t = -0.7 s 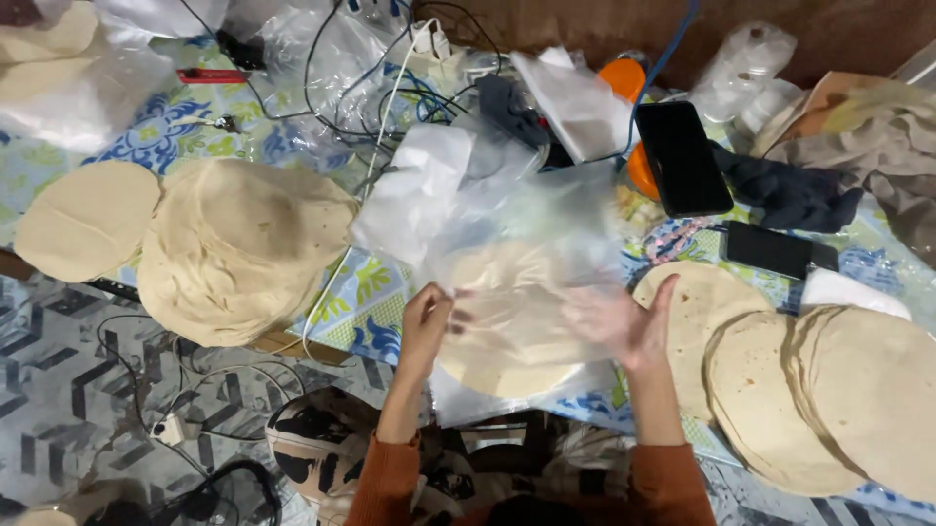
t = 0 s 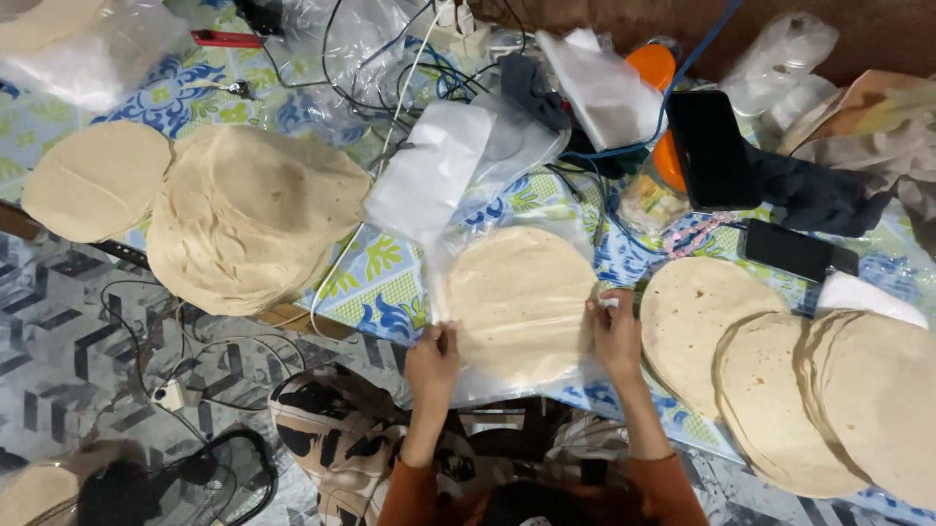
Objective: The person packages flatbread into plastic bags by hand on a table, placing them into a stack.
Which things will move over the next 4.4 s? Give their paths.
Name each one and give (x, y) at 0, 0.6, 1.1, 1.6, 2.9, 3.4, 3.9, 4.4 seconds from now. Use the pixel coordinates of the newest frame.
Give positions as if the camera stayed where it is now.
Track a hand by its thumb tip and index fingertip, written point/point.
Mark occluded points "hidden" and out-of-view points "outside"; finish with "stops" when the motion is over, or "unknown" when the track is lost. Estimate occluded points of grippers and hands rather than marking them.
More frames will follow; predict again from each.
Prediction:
round flatbread: (889, 402) (889, 402) (889, 402) (889, 402) (909, 399) (694, 288) (519, 293) (521, 304)
left hand: (451, 325)/(444, 333) (456, 328)/(439, 320) (547, 320)/(497, 257) (492, 289)/(447, 261) (533, 311)/(506, 281) (540, 322)/(505, 278) (454, 292)/(442, 267) (467, 303)/(440, 276)
right hand: (592, 303)/(608, 297) (598, 324)/(608, 305) (567, 282)/(582, 251) (609, 274)/(624, 244) (920, 370)/(919, 362) (749, 320)/(741, 299) (588, 286)/(565, 279) (589, 305)/(592, 305)

